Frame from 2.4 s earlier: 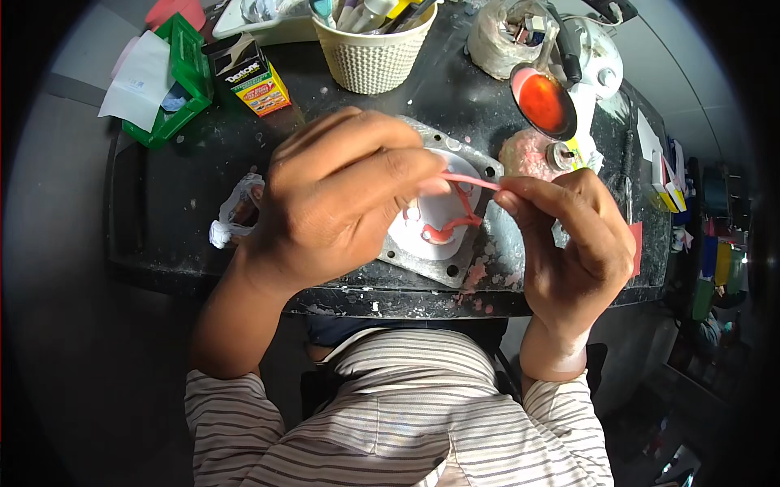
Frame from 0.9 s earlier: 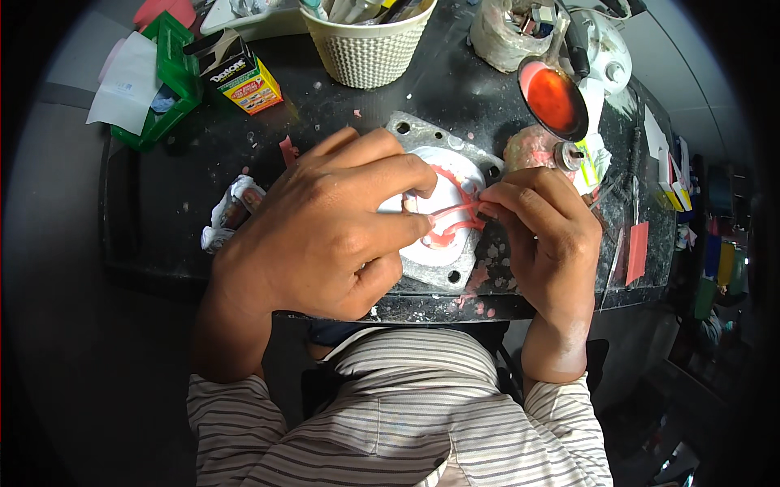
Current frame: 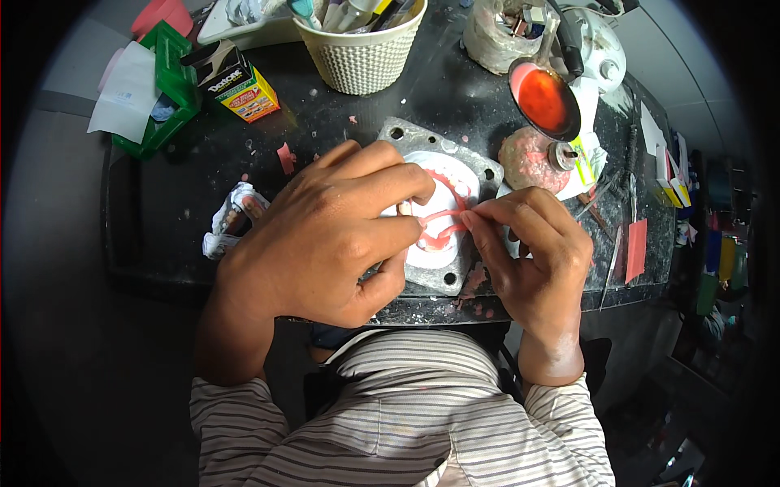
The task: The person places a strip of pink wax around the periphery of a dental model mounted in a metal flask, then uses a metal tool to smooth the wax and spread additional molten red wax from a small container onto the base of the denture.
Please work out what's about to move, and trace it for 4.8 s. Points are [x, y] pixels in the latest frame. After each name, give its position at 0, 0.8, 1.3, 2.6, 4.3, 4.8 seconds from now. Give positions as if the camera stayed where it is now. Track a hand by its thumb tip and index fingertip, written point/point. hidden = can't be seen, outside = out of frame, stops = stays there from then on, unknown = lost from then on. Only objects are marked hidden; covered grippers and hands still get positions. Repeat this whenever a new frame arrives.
pink wax strip: [444, 214] [467, 194] [428, 212] [437, 212] [444, 209] [452, 208]
left hand: [377, 250]/[405, 232] [361, 223]/[410, 186] [281, 417]/[306, 399] [203, 463]/[220, 460] [360, 212]/[422, 164] [377, 237]/[452, 191]
right hand: [478, 223]/[488, 210] [496, 226]/[506, 206] [462, 249]/[470, 228] [471, 246]/[476, 225] [473, 233]/[478, 215] [471, 231]/[476, 210]

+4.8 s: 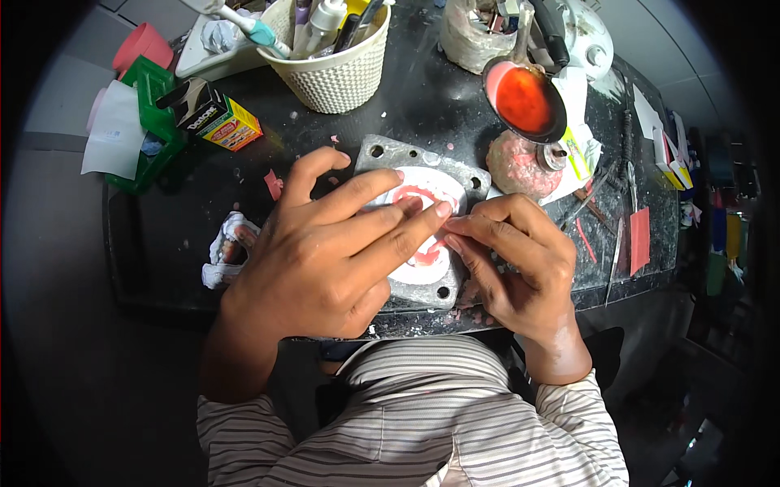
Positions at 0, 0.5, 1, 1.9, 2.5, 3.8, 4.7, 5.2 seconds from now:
pink wax strip: [439, 223] [445, 237] [454, 240] [437, 251] [443, 270] [436, 230] [444, 236] [431, 229]
left hand: [365, 259]/[436, 206] [386, 270]/[436, 231] [404, 274]/[440, 237] [397, 248]/[413, 234] [383, 261]/[408, 248] [380, 233]/[408, 216] [403, 253]/[437, 233] [401, 257]/[432, 244]
right hand: [461, 242]/[463, 222] [473, 253]/[475, 236] [475, 251]/[478, 234] [464, 272]/[465, 246] [473, 273]/[476, 254] [457, 246]/[463, 229] [477, 252]/[476, 232] [475, 245]/[473, 226]

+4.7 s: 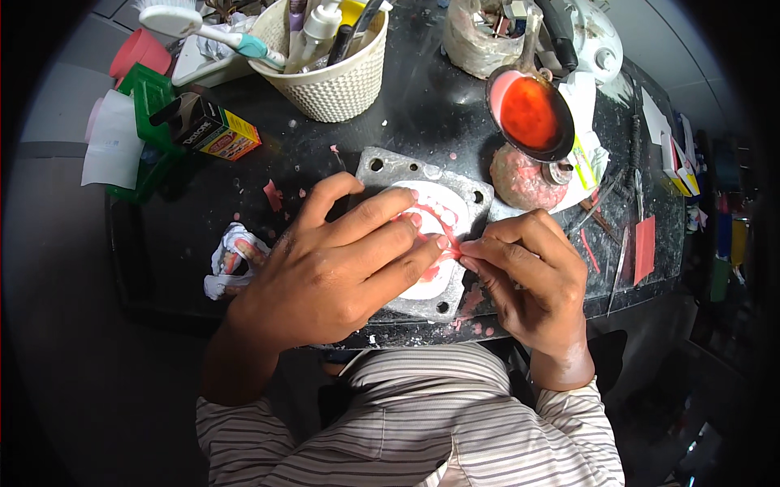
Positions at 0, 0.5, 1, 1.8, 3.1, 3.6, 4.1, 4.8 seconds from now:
pink wax strip: [446, 248] [433, 241] [440, 242] [445, 242] [417, 238] [423, 249] [419, 251] [423, 244]
left hand: [404, 266]/[439, 246] [402, 269]/[434, 257] [393, 265]/[438, 249] [388, 257]/[442, 242] [361, 272]/[400, 255] [368, 281]/[406, 262] [357, 275]/[401, 252] [366, 279]/[403, 255]
right hand: [479, 264]/[478, 246] [477, 257]/[475, 240] [496, 272]/[495, 243] [500, 291]/[486, 253] [457, 270]/[428, 229] [473, 257]/[445, 226] [463, 275]/[436, 247] [468, 256]/[442, 229]

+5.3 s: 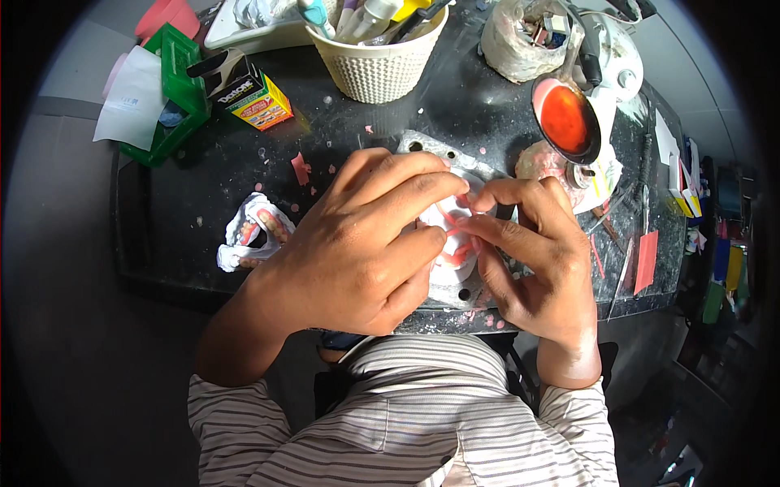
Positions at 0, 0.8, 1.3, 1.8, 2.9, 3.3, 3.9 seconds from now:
left hand: [412, 258]/[428, 243] [430, 277]/[424, 253] stops
right hand: [490, 252]/[475, 220] [511, 261]/[496, 230] [510, 271]/[491, 236] [506, 272]/[483, 235] [491, 283]/[469, 235] [490, 287]/[465, 235] [488, 287]/[469, 250]

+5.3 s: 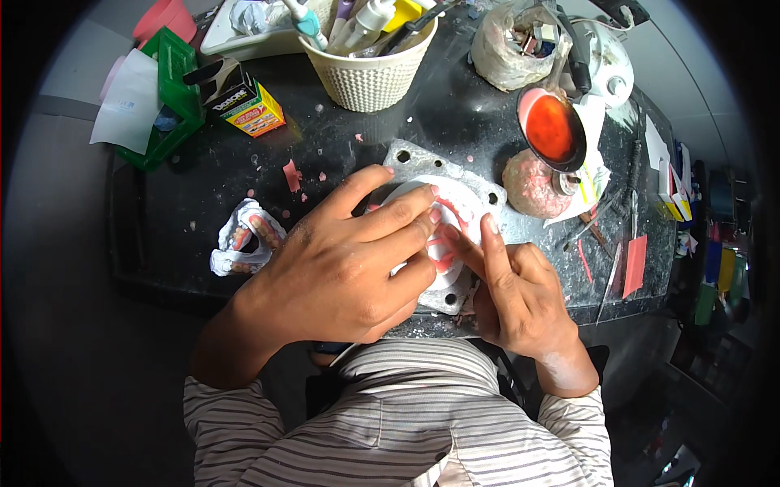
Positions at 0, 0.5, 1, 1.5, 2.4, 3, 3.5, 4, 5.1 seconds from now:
left hand: [412, 280]/[410, 262] [418, 283]/[411, 259] [412, 284]/[413, 254] [414, 281]/[408, 248] [415, 259]/[410, 219] [410, 261]/[411, 222] unknown
right hand: [489, 284]/[487, 218] [488, 282]/[486, 216] [475, 283]/[456, 250] [473, 282]/[454, 246] [483, 279]/[464, 239] [492, 282]/[484, 237] [487, 289]/[476, 243] [490, 281]/[476, 241] [478, 281]/[454, 242]

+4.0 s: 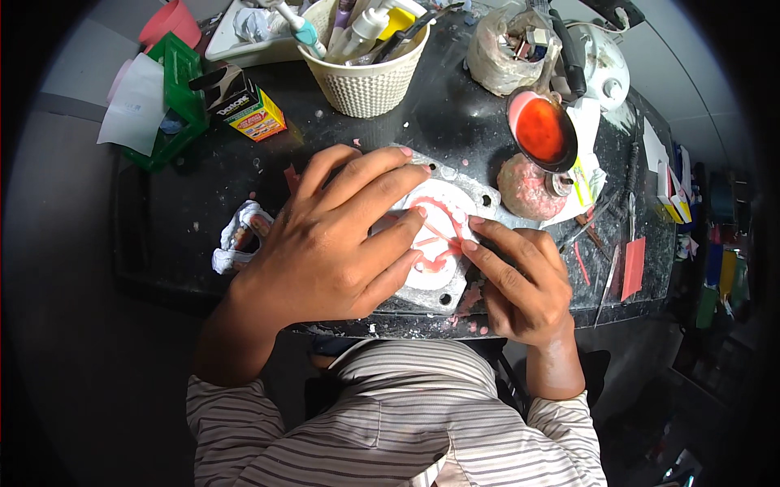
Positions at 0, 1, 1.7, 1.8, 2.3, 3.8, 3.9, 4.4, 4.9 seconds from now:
left hand: [400, 254]/[406, 221] [398, 263]/[410, 243] [389, 268]/[412, 249] [388, 268]/[413, 250] [385, 268]/[409, 252] [398, 278]/[408, 255] [396, 278]/[408, 255] [389, 276]/[410, 251] [386, 211]/[386, 155]
right hand: [486, 282]/[470, 242] [474, 283]/[449, 243] [472, 283]/[447, 244] [473, 283]/[447, 244] [480, 277]/[454, 236] [476, 276]/[452, 233] [476, 276]/[452, 233] [481, 274]/[457, 230] [501, 261]/[487, 198]

